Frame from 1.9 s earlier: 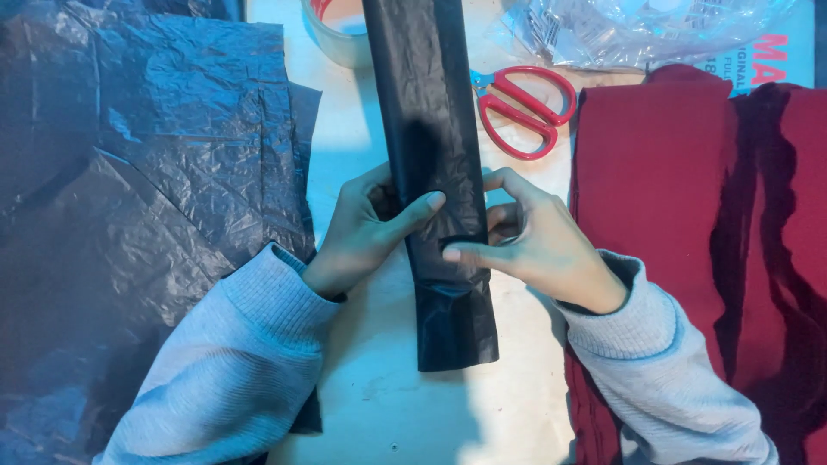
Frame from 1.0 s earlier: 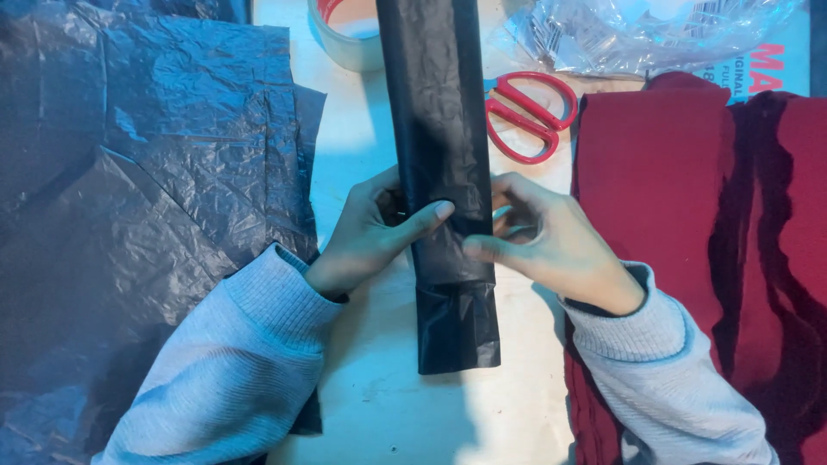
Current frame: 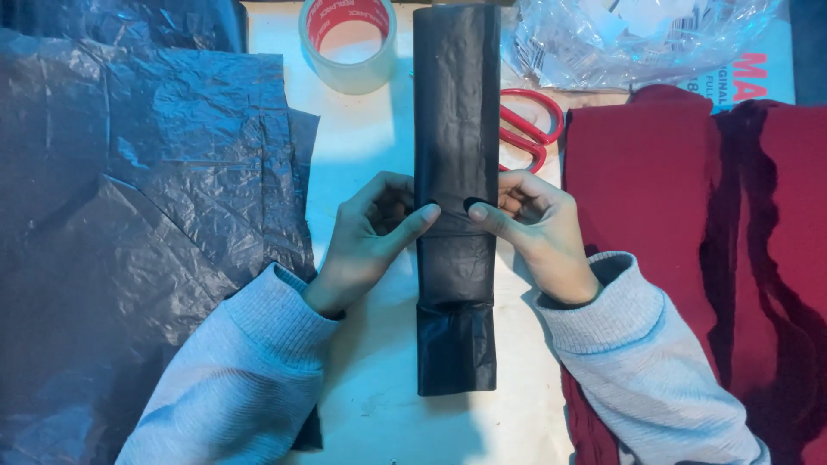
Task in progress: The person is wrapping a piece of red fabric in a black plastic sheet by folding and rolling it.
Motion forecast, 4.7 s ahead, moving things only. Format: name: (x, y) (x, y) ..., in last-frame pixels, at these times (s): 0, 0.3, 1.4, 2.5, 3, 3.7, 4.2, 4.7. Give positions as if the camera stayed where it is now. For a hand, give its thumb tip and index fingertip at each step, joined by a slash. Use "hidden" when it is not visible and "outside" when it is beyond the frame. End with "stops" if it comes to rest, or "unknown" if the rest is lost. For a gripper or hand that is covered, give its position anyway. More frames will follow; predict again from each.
black plastic-wrapped bundle: (456, 196) (458, 206) (459, 219) (459, 217) (458, 209) (490, 207) (474, 213) (460, 217)
left hand: (432, 209)/(425, 191) (443, 213)/(431, 183) (455, 203)/(442, 185) (450, 191)/(446, 200) (425, 185)/(456, 189) (437, 185)/(461, 175) (446, 197)/(416, 116) (443, 188)/(442, 160)
right hand: (467, 208)/(472, 189) (468, 206)/(473, 190) (470, 192)/(472, 179) (480, 193)/(474, 172) (477, 203)/(488, 157) (468, 205)/(482, 162) (448, 216)/(463, 167) (452, 214)/(465, 156)

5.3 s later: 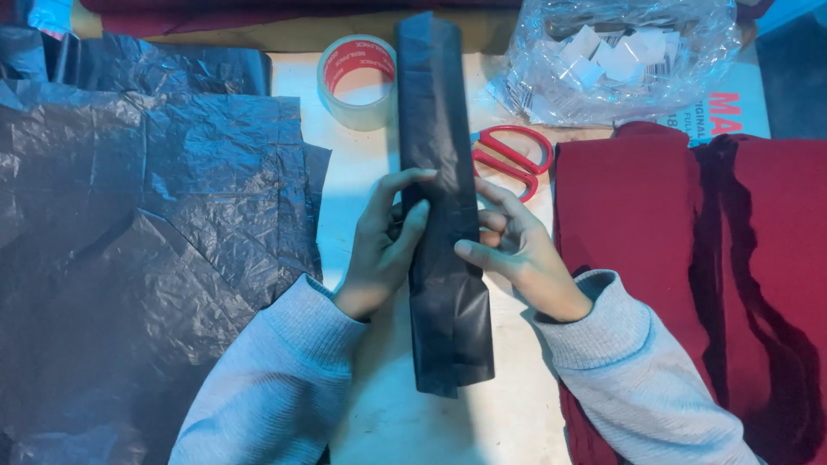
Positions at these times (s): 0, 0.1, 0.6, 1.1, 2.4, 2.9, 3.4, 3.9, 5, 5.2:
black plastic-wrapped bundle: (443, 207) (433, 204) (441, 198) (443, 198) (451, 217) (434, 202) (439, 202) (456, 228) (437, 208) (442, 219)
left hand: (413, 201)/(423, 163) (399, 196)/(413, 166) (407, 195)/(425, 163) (417, 202)/(430, 168) (446, 218)/(396, 142) (424, 207)/(371, 140) (433, 218)/(381, 145) (454, 235)/(418, 148) (429, 207)/(397, 140) (441, 218)/(415, 148)
right hand: (452, 253)/(463, 176) (443, 277)/(457, 187) (435, 293)/(452, 204) (431, 293)/(455, 207) (461, 242)/(466, 198) (445, 262)/(442, 232) (449, 282)/(451, 239) (442, 154)/(447, 146) (431, 245)/(442, 161) (432, 251)/(452, 170)

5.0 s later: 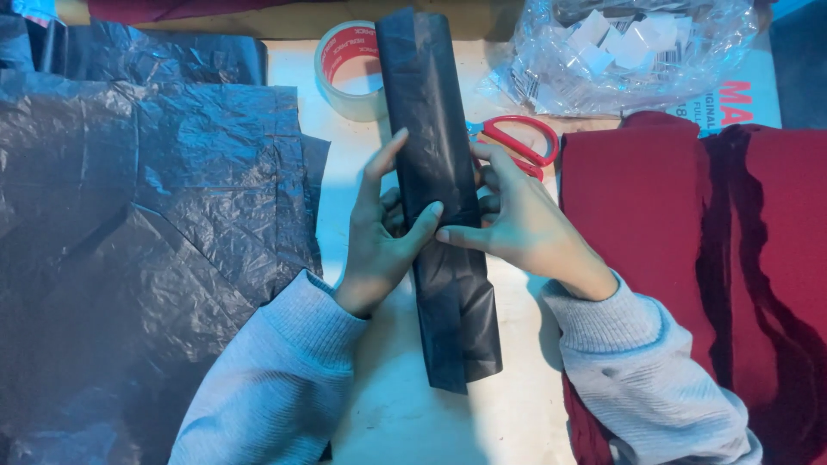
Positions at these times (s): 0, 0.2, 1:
black plastic-wrapped bundle: (441, 201) (446, 213) (451, 242)
left hand: (431, 201)/(398, 131) (444, 212)/(417, 140) (444, 230)/(438, 191)
right hand: (435, 240)/(445, 152) (435, 246)/(455, 162) (455, 245)/(465, 180)

